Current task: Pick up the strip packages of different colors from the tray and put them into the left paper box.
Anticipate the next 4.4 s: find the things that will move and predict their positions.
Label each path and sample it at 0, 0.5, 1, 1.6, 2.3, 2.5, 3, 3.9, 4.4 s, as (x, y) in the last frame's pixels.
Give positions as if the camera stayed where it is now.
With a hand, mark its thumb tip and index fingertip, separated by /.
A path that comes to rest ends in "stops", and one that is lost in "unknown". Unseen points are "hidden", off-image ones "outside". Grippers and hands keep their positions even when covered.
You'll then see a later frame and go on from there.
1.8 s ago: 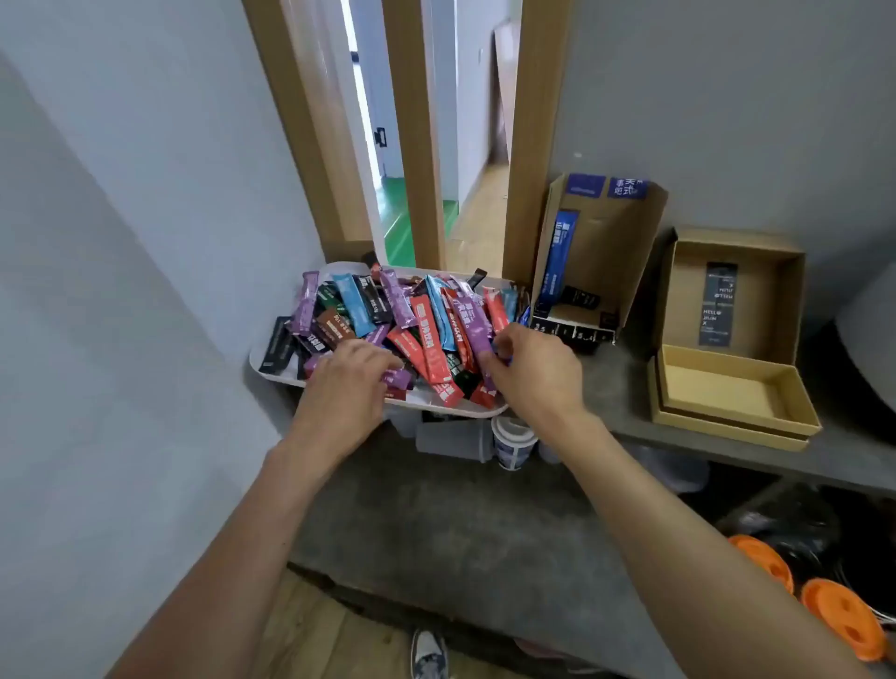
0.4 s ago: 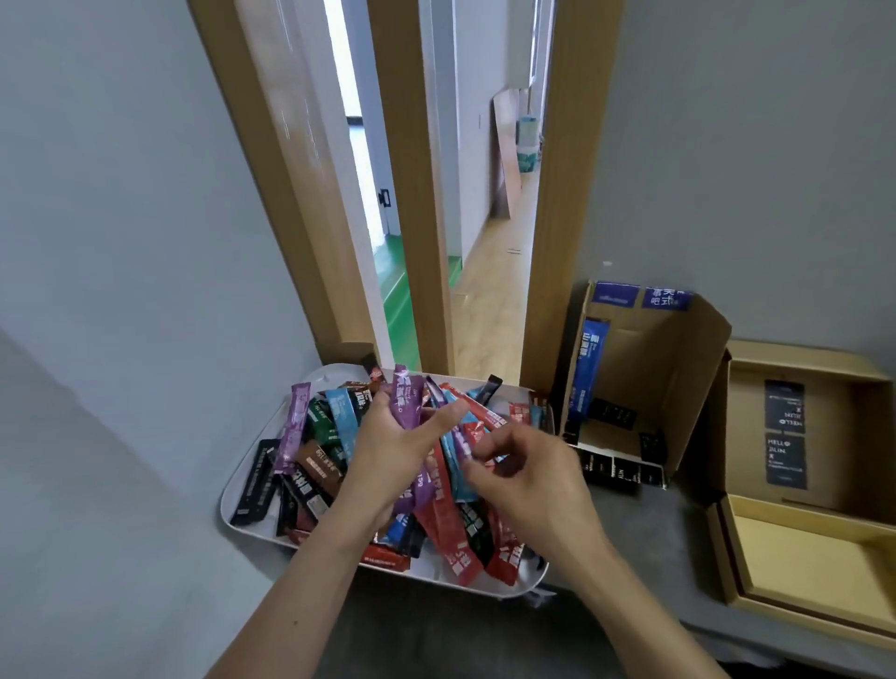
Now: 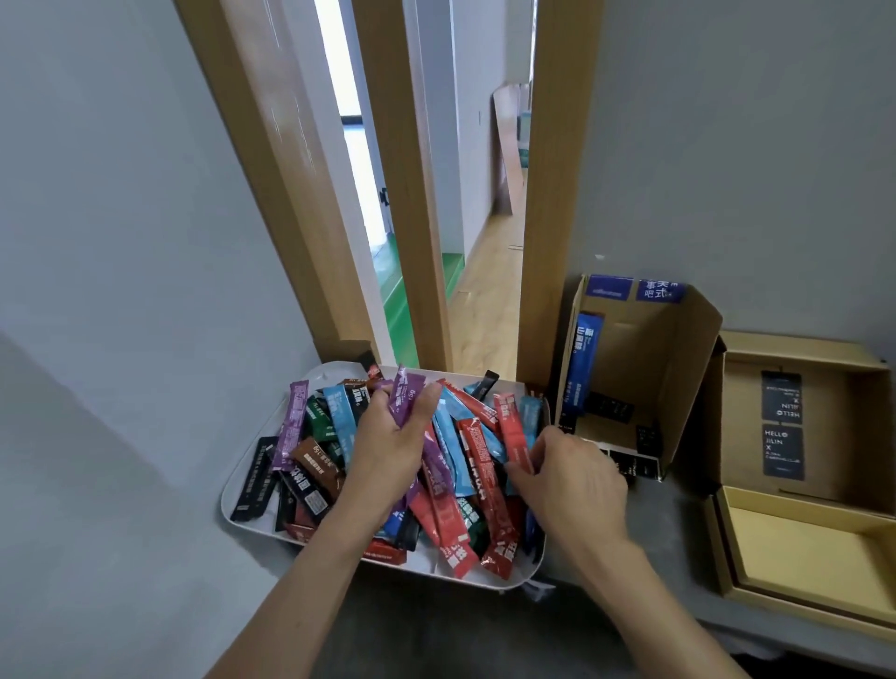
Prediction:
coral red stick packet: (512, 431) (470, 442) (416, 454) (389, 469) (358, 484) (351, 492) (333, 480) (310, 483) (325, 482)
dark red stick packet: (480, 459) (477, 457) (474, 454) (398, 447) (364, 458) (354, 466) (345, 471) (321, 471) (338, 477)
light blue stick packet: (452, 448) (452, 448) (452, 448) (443, 436) (382, 452) (377, 460) hidden hidden hidden
coral red stick packet: (434, 479) (434, 479) (434, 479) (434, 479) (432, 468) (440, 461) (365, 434) (335, 454) (352, 458)
purple stick packet: hidden hidden hidden hidden (388, 421) (388, 421) (386, 424) (453, 399) (446, 405)
purple stick packet: (409, 403) (409, 396) (387, 400) (342, 398) (310, 400) (296, 408) (281, 406) (259, 404) (274, 406)
left hand: (438, 383)/(425, 395) (472, 400)/(433, 388) (435, 405)/(408, 400) (390, 393)/(375, 396) (359, 392)/(340, 391) (355, 400)/(328, 398) (342, 403)/(328, 399) (338, 411)/(324, 405) (343, 414)/(326, 404)
right hand: (501, 459)/(533, 451) (473, 475)/(492, 471) (474, 498)/(495, 485) (439, 470)/(464, 443) (417, 498)/(455, 487) (433, 498)/(461, 479) (396, 421)/(397, 428) (422, 446)/(462, 420) (429, 457)/(463, 433)

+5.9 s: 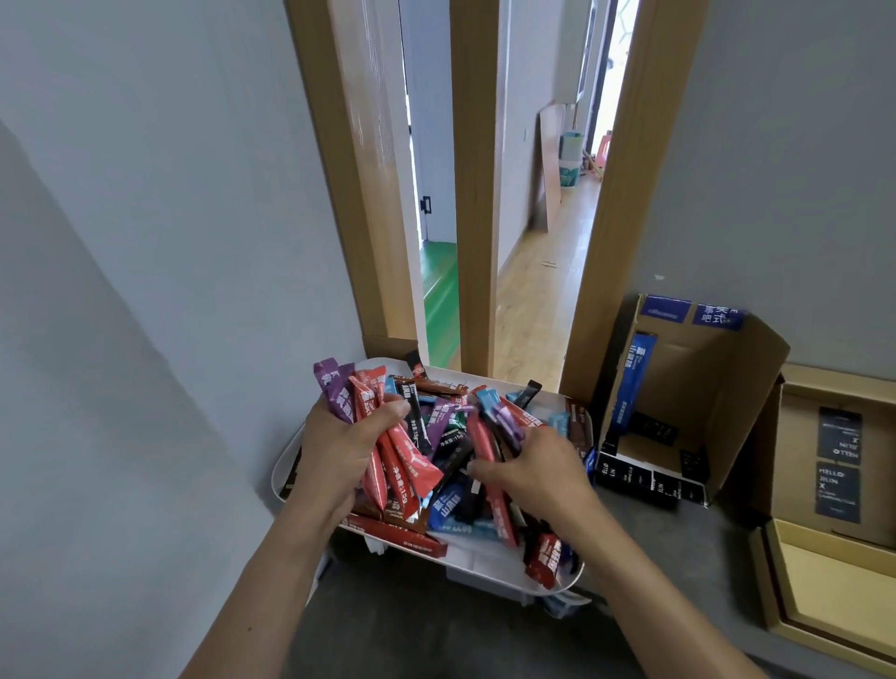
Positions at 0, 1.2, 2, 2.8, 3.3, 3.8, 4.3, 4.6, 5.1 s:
coral red stick packet: (372, 469) (538, 480) (544, 431) (547, 447) (560, 456) (557, 473) (546, 451) (539, 437) (511, 448)
dark red stick packet: (393, 465) (561, 463) (560, 417) (565, 432) (578, 437) (582, 445) (550, 438) (556, 414) (528, 423)
coral red stick packet: (406, 448) (578, 489) (581, 424) (584, 441) (597, 457) (595, 484) (563, 450) (575, 432) (546, 448)
coral red stick packet: (490, 476) (661, 411) (670, 408) (672, 369) (740, 383) stops
brown stick packet: hidden (729, 448) (727, 400) (717, 397) (711, 396) (709, 385) (673, 405) (693, 398) (698, 356)
black stick packet: hidden (670, 493) hidden hidden (663, 467) (685, 456) hidden hidden hidden
purple stick packet: hidden (717, 406) (707, 404) (696, 372) (701, 398) (732, 391) (681, 421) (688, 401) (653, 388)
green stick packet: hidden (599, 433) (596, 369) (595, 384) (611, 390) (623, 413) (604, 383) (595, 361) (562, 371)
purple stick packet: (336, 391) (548, 387) (541, 336) (535, 355) (554, 362) (570, 381) (556, 358) (535, 340) (508, 355)
left hand: (406, 400)/(384, 390) (623, 450)/(588, 413) (607, 373)/(580, 357) (599, 383)/(573, 360) (637, 412)/(593, 377) (646, 438)/(605, 401) (611, 402)/(580, 367) (603, 371)/(568, 357) (570, 382)/(539, 373)
right hand: (468, 472)/(497, 464) (654, 389)/(640, 408) (658, 403)/(664, 414) (662, 371)/(676, 378) (655, 384)/(663, 378) (671, 382)/(672, 376) (634, 428)/(649, 389) (654, 404)/(666, 390) (645, 413)/(675, 396)

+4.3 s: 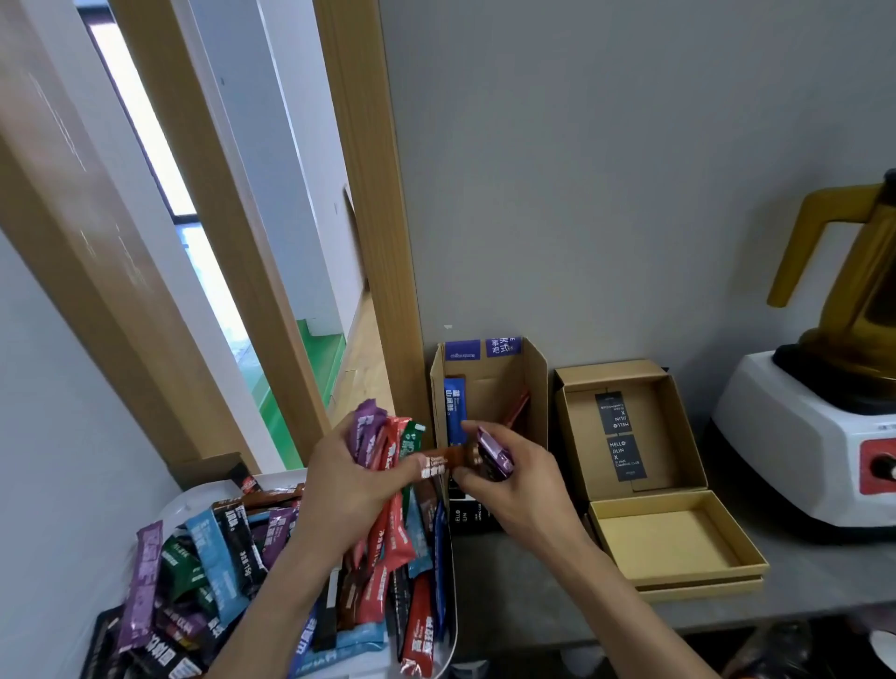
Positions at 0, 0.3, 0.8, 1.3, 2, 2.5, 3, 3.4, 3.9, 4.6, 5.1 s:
coral red stick packet: (379, 533) (370, 522) (344, 545) (347, 551) (352, 551) (370, 543) (390, 552) (396, 578) (347, 516) (373, 505) (370, 520)
dark red stick packet: (381, 518) (381, 490) (356, 511) (359, 509) (363, 506) (382, 503) (406, 511) (421, 529) (363, 485) (388, 473) (381, 482)
coral red stick packet: (396, 525) (403, 501) (380, 529) (384, 531) (388, 530) (407, 523) (429, 542) (433, 584) (385, 498) (409, 494) (405, 501)
coral red stick packet: (517, 413) (517, 413) (517, 413) (509, 398) (484, 394) (513, 392) stops
brown stick packet: (445, 459) (475, 439) (470, 398) stops
black stick packet: hidden hidden hidden hidden hidden (497, 521) (491, 496) (481, 452) (427, 435) (447, 479) (490, 393)
purple stick packet: (491, 452) (496, 430) (473, 425) (463, 421) (469, 413) (492, 418) (508, 405) (518, 382) (482, 444) (480, 456) (469, 412)
green stick packet: (412, 445) (397, 427) (372, 447) (375, 450) (380, 450) (401, 451) (427, 462) (449, 487) (379, 417) (413, 415) (397, 423)
purple stick packet: (367, 434) (341, 422) (318, 447) (320, 448) (325, 448) (346, 441) (376, 446) (406, 464) (326, 410) (360, 400) (342, 418)
left hand: (427, 459)/(393, 434) (411, 433)/(380, 428) (385, 453)/(358, 452) (388, 455)/(362, 452) (392, 458)/(366, 450) (415, 453)/(388, 444) (459, 489)/(414, 456) (482, 506)/(439, 479) (394, 421)/(376, 419) (426, 416)/(401, 406) (409, 423)/(376, 415)
right hand: (457, 474)/(461, 432) (471, 443)/(479, 426) (474, 450)/(492, 426) (466, 448)/(480, 415) (476, 442)/(491, 397) (448, 426)/(468, 423) (486, 401)/(471, 443) (492, 367)/(466, 398) (449, 452)/(453, 431) (440, 473)/(439, 457) (482, 422)/(493, 401)

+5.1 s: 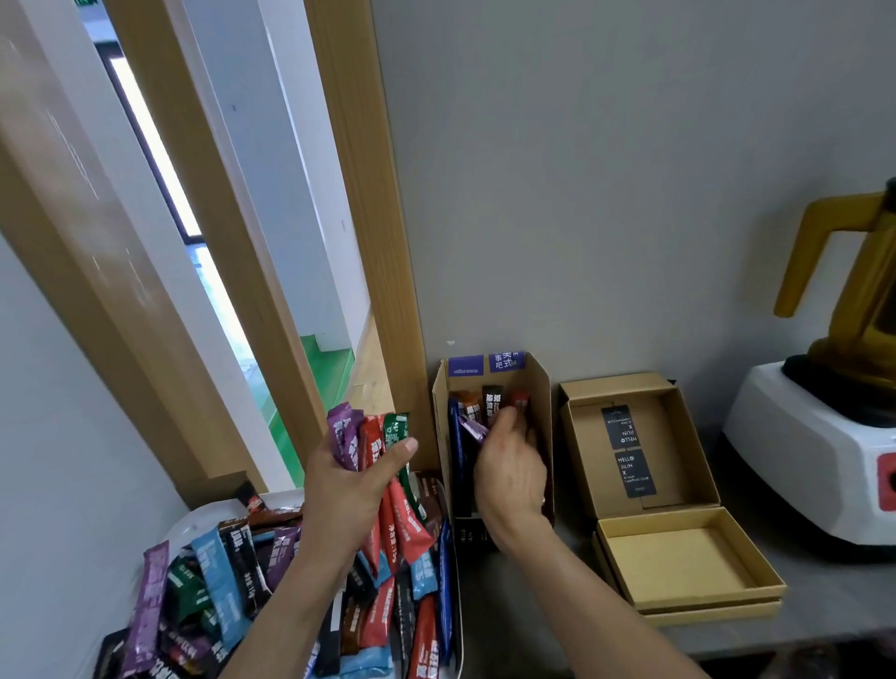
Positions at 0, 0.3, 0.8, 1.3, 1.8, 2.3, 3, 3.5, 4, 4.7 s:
coral red stick packet: (372, 540) (357, 548) (382, 523) (385, 519) (368, 537) (374, 537) (373, 512) (384, 531) (381, 512) (360, 564)
dark red stick packet: (384, 501) (368, 504) (396, 492) (396, 480) (377, 498) (384, 502) (391, 502) (406, 507) (404, 490) (388, 536)
coral red stick packet: (407, 521) (393, 525) (418, 509) (419, 495) (404, 517) (410, 517) (409, 488) (427, 514) (421, 491) (404, 548)
purple stick packet: (473, 428) (474, 441) (477, 482) (457, 438) (485, 425) (522, 410) (503, 440) (503, 440) (503, 440) (514, 423)
green stick packet: (399, 441) (377, 443) (409, 426) (409, 416) (389, 436) (392, 435) (442, 474) (456, 464) (447, 461) (461, 433)
purple stick packet: (344, 437) (327, 443) (361, 419) (360, 413) (334, 436) (340, 438) (332, 427) (368, 430) (350, 413) (348, 457)
left hand: (411, 441)/(379, 433) (395, 448)/(367, 442) (435, 433)/(405, 426) (426, 422)/(397, 417) (402, 438)/(374, 432) (407, 439)/(376, 430) (400, 429)/(383, 421) (432, 443)/(406, 437) (416, 420)/(390, 416) (414, 475)/(385, 470)
right hand: (487, 438)/(497, 416) (485, 455)/(491, 423) (446, 477)/(460, 454) (460, 467)/(469, 458) (485, 452)/(511, 421) (484, 453)/(504, 414) (449, 508)/(470, 511) (447, 508)/(437, 489) (465, 507)/(485, 482) (480, 449)/(481, 425)

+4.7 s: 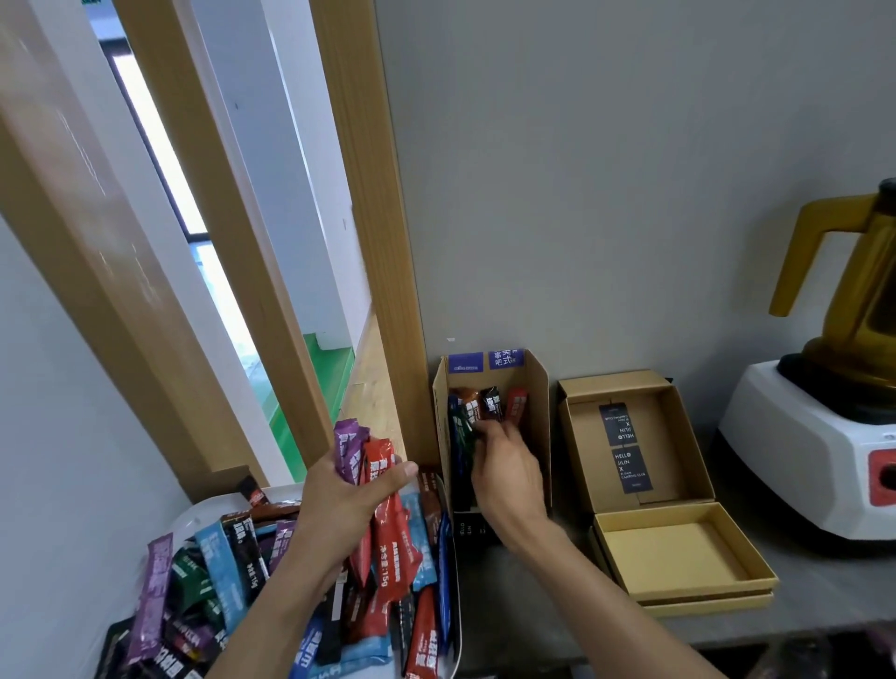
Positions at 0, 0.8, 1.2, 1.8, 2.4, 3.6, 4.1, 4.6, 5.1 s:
coral red stick packet: (361, 554) (371, 535) (383, 522) (376, 524) (382, 526) (398, 510) (418, 488) (413, 481) (402, 485)
dark red stick packet: (388, 529) (396, 510) (407, 505) (398, 495) (405, 489) (501, 419) stops
light blue stick packet: hidden hidden hidden hidden hidden (417, 527) (433, 478) (445, 472) (455, 452)
coral red stick packet: (405, 539) (419, 519) (430, 491) (485, 434) (478, 421) stops
green stick packet: (461, 427) (483, 419) (483, 419) (483, 419) (483, 419) hidden hidden hidden hidden
purple stick packet: (350, 451) (346, 438) (360, 428) (349, 431) (359, 436) (368, 452) (386, 464) (384, 446) (371, 454)
left hand: (415, 468)/(386, 464) (406, 441)/(382, 440) (421, 435)/(399, 427) (411, 429)/(385, 428) (414, 435)/(389, 435) (411, 464)/(397, 442) (423, 450)/(408, 439) (426, 431)/(407, 423) (396, 419)/(387, 420)
right hand: (480, 444)/(480, 421) (479, 458)/(509, 407) (432, 504)/(433, 486) (482, 453)/(493, 439) (475, 469)/(477, 441) (493, 469)/(504, 439) (446, 494)/(443, 486) (453, 499)/(456, 483) (465, 467)/(469, 453)

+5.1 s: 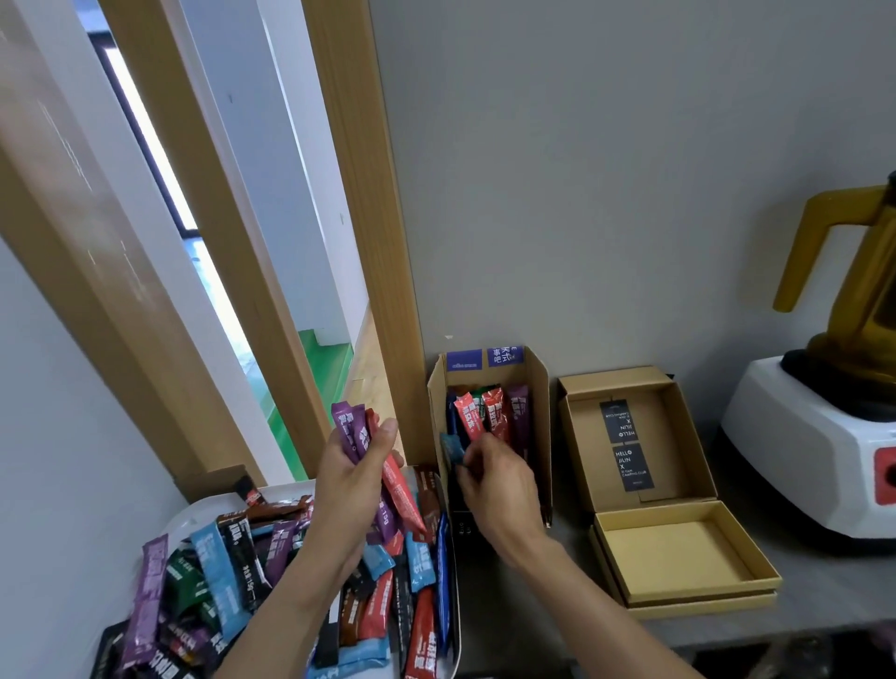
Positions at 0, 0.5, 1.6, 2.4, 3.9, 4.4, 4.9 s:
coral red stick packet: (399, 487) (398, 488) (438, 459) (483, 421) stops
light blue stick packet: (454, 451) (458, 424) stops
purple stick packet: (368, 455) (372, 475) (385, 456) (405, 480) (475, 430) (467, 435) (463, 426)
purple stick packet: (347, 437) (347, 433) (366, 430) (373, 462) (387, 481) (395, 476) (410, 470)
left hand: (393, 419)/(384, 419) (390, 429)/(389, 431) (411, 426)/(403, 414) (396, 420)/(398, 424) (382, 419)/(403, 426) (395, 412)/(403, 416) (405, 409)/(415, 408)
right hand: (464, 466)/(468, 451) (467, 452)/(473, 425) (444, 506)/(468, 496) (465, 469)/(467, 458) (466, 489)/(464, 458) (469, 473)/(467, 442) (415, 504)/(425, 490)

